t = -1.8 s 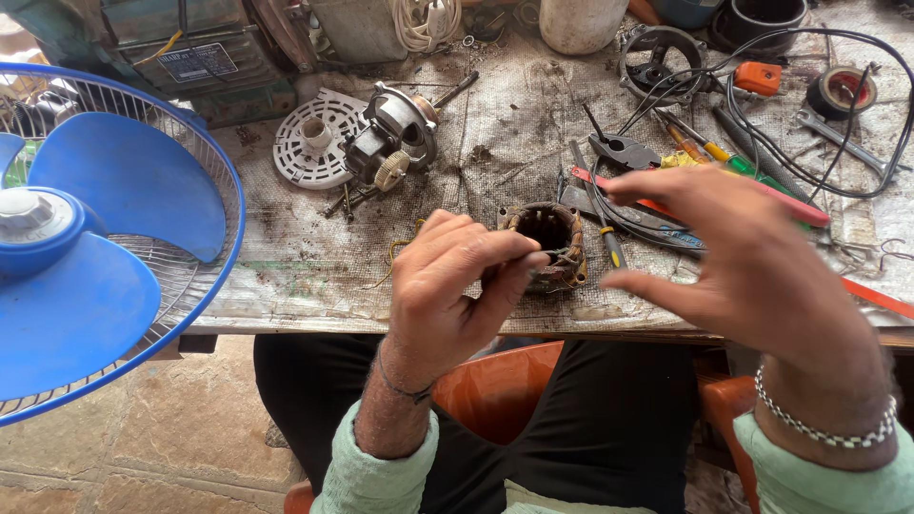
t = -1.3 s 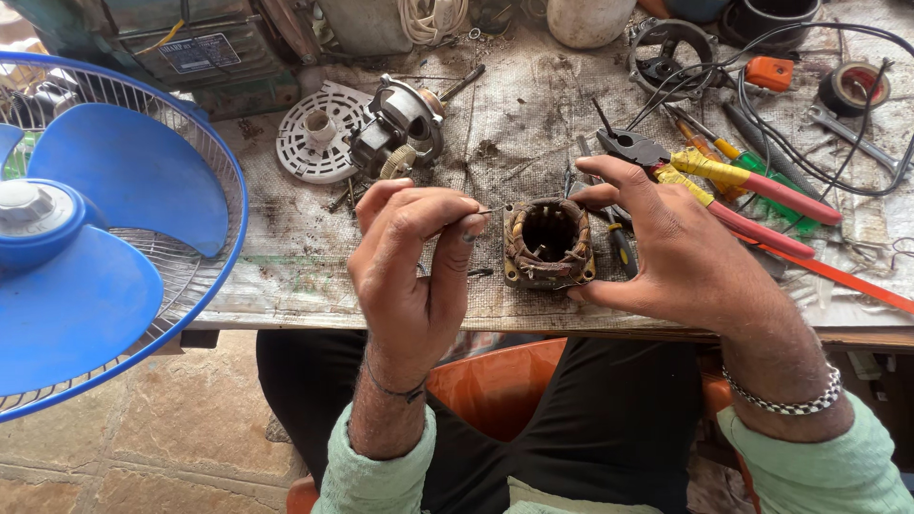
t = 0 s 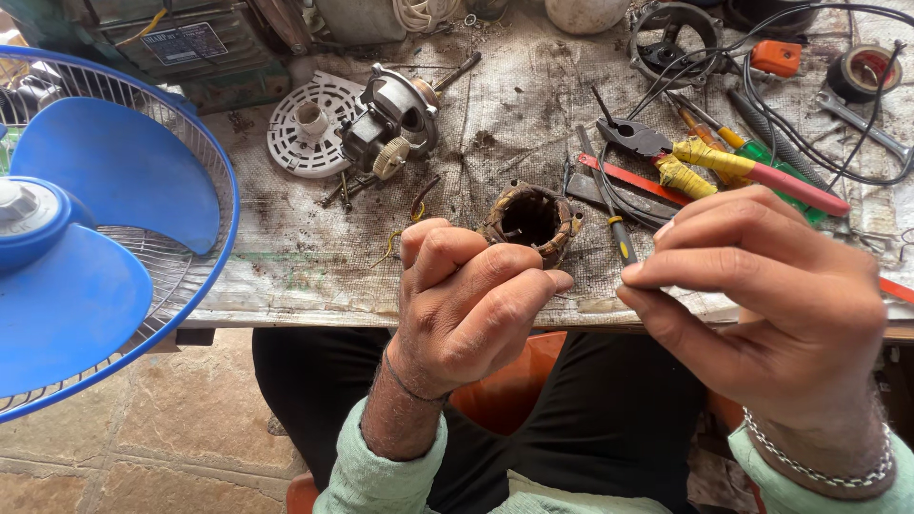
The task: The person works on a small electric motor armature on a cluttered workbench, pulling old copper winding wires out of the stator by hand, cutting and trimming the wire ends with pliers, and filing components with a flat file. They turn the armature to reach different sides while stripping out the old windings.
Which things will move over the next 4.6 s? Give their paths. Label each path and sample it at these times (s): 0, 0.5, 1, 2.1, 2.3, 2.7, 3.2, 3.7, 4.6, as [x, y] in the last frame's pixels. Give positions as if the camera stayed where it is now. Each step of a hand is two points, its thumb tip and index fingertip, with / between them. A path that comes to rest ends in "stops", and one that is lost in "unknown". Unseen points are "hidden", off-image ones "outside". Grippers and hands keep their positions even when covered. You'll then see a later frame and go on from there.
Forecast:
thin red lead wire: [567, 266] [596, 290] [595, 303] [552, 268] [541, 254] [522, 229] [524, 208] [516, 208] [516, 252]
left hand: [556, 278]/[556, 279] [573, 292]/[569, 290] [567, 292]/[567, 285] [519, 298]/[530, 265] [510, 290]/[516, 260] [493, 246]/[498, 222] [494, 239]/[502, 205] [489, 237]/[504, 189] [517, 271]/[530, 191]
right hand: [628, 291]/[644, 267] [631, 287]/[648, 266] [616, 318]/[632, 300] [577, 280]/[588, 245] [581, 281]/[593, 245] [550, 325]/[536, 243] [548, 330]/[536, 249] [553, 350]/[531, 288] [551, 296]/[553, 273]

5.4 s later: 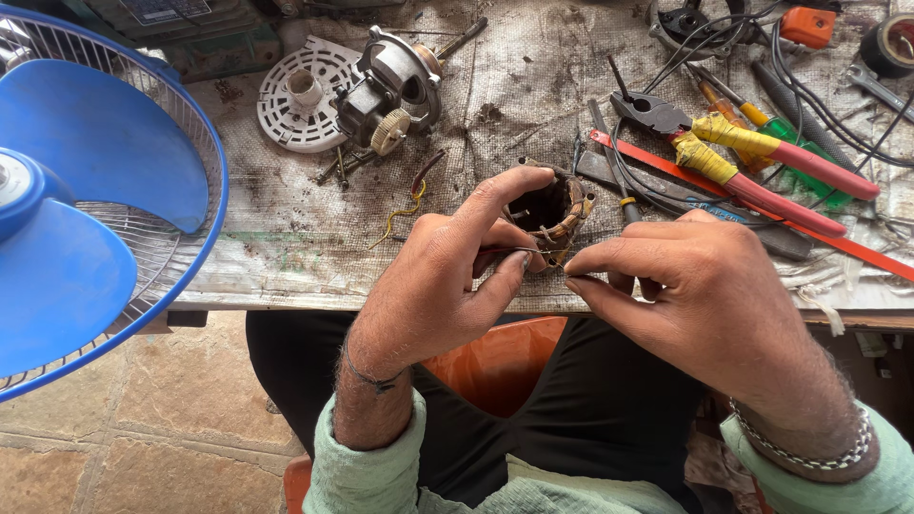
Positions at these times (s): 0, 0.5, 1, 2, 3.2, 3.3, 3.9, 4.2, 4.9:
thin red lead wire: [531, 251] [533, 253] [533, 239] [599, 293] [413, 256] [412, 255] [406, 247] [405, 245] [391, 227]
left hand: [524, 264]/[540, 163] [522, 267]/[540, 169] [534, 243]/[529, 224] [584, 290]/[573, 277] [585, 300]/[572, 283] [583, 298]/[569, 280] [577, 288]/[565, 273] [567, 288]/[560, 270] [547, 250]/[543, 227]
right hand: [586, 295]/[579, 271] [589, 294]/[580, 269] [577, 282]/[586, 248] [634, 306]/[655, 282] [616, 276]/[629, 256] [616, 276]/[624, 252] [608, 284]/[632, 259] [601, 274]/[621, 247] [610, 234]/[627, 215]

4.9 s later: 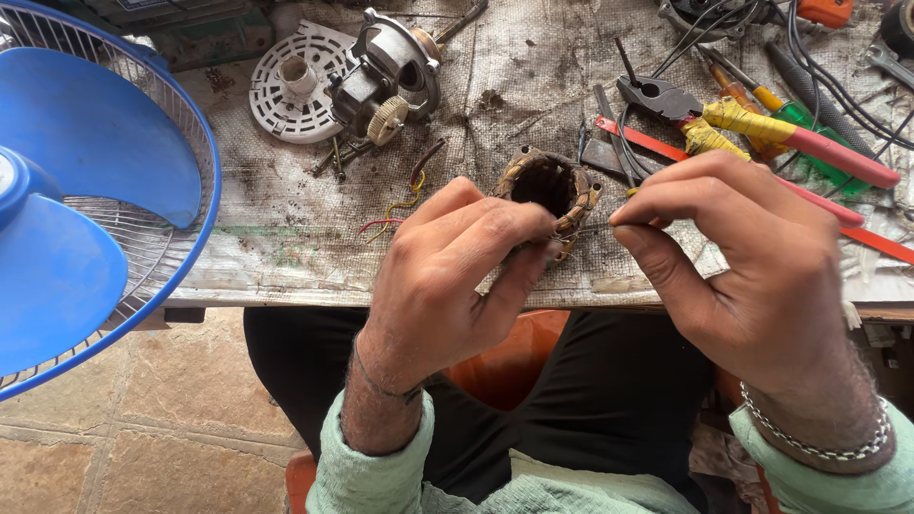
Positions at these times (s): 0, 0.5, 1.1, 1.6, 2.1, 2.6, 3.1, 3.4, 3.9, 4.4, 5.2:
thin red lead wire: [391, 221] [390, 215] [396, 216] [410, 214] [417, 215] [418, 213] [419, 213] [414, 213] stops
left hand: [552, 245]/[548, 222] [535, 219]/[540, 196] [557, 221]/[558, 203] [567, 232]/[566, 215] [568, 226]/[570, 209] [568, 230]/[566, 210] [573, 235]/[574, 216] [558, 230]/[560, 208] [556, 235]/[554, 203] [557, 246]/[557, 215] [565, 252]/[574, 227]
right hand: [617, 229]/[636, 209] [602, 252]/[604, 222] [585, 245]/[600, 230] [588, 239]/[603, 220] [590, 234]/[596, 210] [585, 243]/[590, 223] [594, 232]/[597, 217] [606, 226]/[602, 202] [581, 242]/[589, 228] [598, 231]/[611, 222] [587, 269]/[666, 230]

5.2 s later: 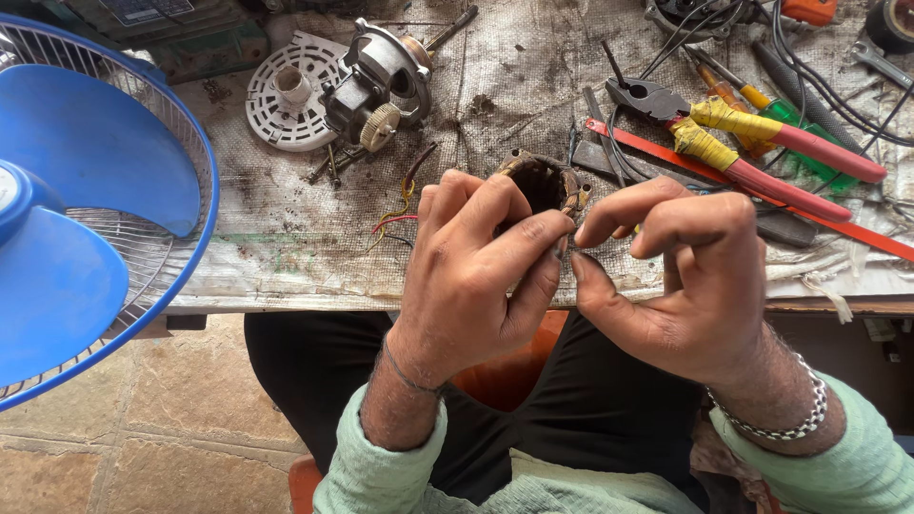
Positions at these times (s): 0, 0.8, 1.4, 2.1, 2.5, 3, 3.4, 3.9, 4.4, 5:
thin red lead wire: [404, 218] [406, 211] [405, 204] [395, 233] [401, 244] [378, 222] [409, 187] [422, 187] [407, 181] [393, 229]
left hand: [558, 251]/[565, 227] [567, 282]/[569, 260] [573, 281]/[581, 258] [554, 256]/[579, 232] [569, 265]/[595, 241] [564, 267]/[570, 241] [560, 297]/[568, 273] [564, 301]/[575, 274] [546, 285]/[548, 265] [554, 273]/[588, 257]
right hand: [580, 268]/[655, 228] [650, 239]/[748, 203] [600, 278]/[701, 227] [627, 283]/[690, 194] [621, 270]/[673, 196] [661, 256]/[755, 185] [581, 286]/[653, 248] [583, 283]/[649, 260] [609, 267]/[709, 233] [610, 289]/[692, 220]

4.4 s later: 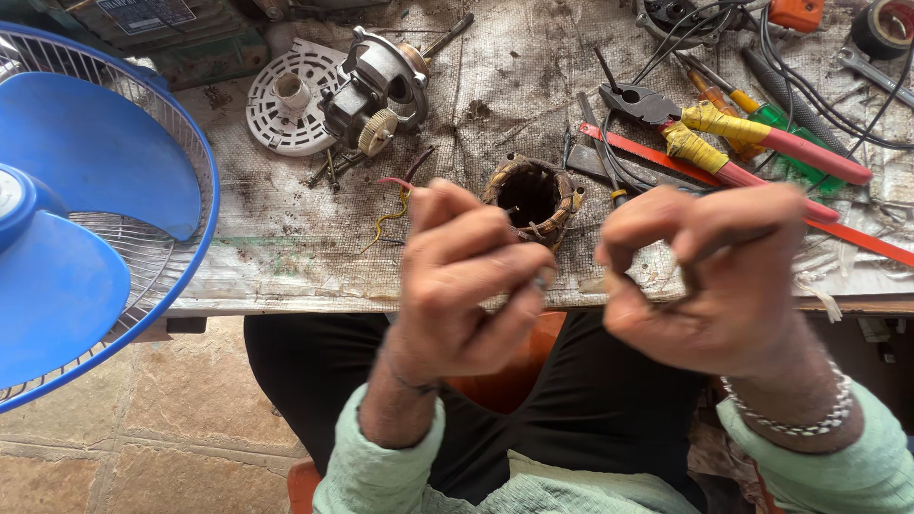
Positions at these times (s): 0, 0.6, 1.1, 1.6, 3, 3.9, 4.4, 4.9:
thin red lead wire: [404, 184] [390, 231] [392, 237] [370, 238] [356, 212] [413, 188] [440, 194] hidden
left hand: [541, 285]/[543, 265] [549, 273]/[581, 257] [555, 274]/[583, 260] [545, 281]/[565, 255] [552, 261]/[547, 240] [556, 295]/[561, 265] [527, 220]/[526, 204] [485, 191]/[502, 182]
right hand: [603, 266]/[698, 232] [605, 289]/[682, 220] [608, 282]/[670, 238] [612, 290]/[700, 228] [655, 234]/[748, 174] [573, 283]/[686, 248] [769, 157]/[824, 137] [642, 215]/[648, 198]

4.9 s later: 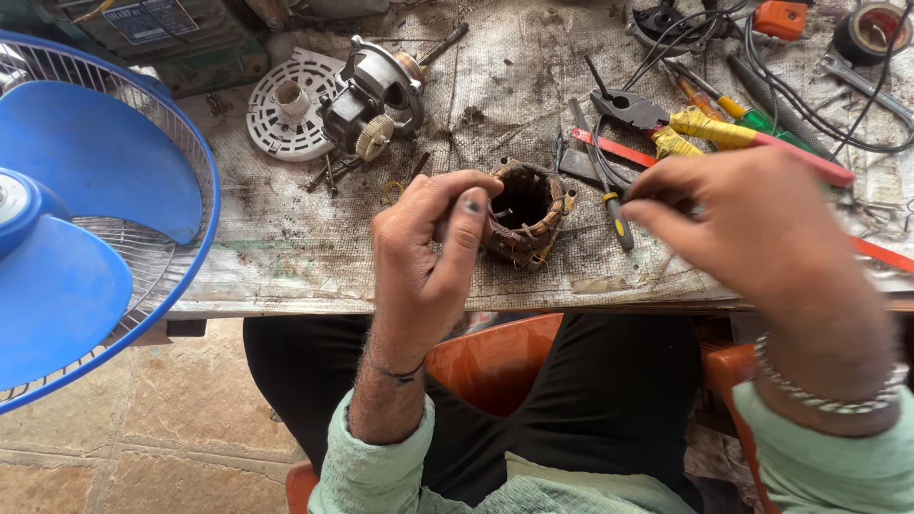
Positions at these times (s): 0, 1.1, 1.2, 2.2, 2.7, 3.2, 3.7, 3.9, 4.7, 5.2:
flat file with black and yellow handle: [603, 178] [541, 186] [552, 209] [524, 204] [546, 186] [515, 218] [537, 205] [525, 210] [542, 196] [534, 220]
left hand: [479, 194]/[495, 185] [473, 208]/[477, 168] [478, 217]/[488, 176] [492, 232]/[505, 181] [495, 233]/[507, 186] [499, 249]/[512, 200] [494, 234]/[503, 187] [504, 237]/[518, 185] [508, 238]/[522, 192] [506, 238]/[522, 193]
right hand: [634, 218]/[640, 201] [619, 269]/[550, 232] [577, 293]/[542, 242] [558, 262]/[525, 201] [577, 255]/[562, 195] [565, 283]/[529, 224] [565, 257]/[543, 206] [558, 268]/[533, 214] [570, 254]/[552, 204] [568, 278]/[546, 226]

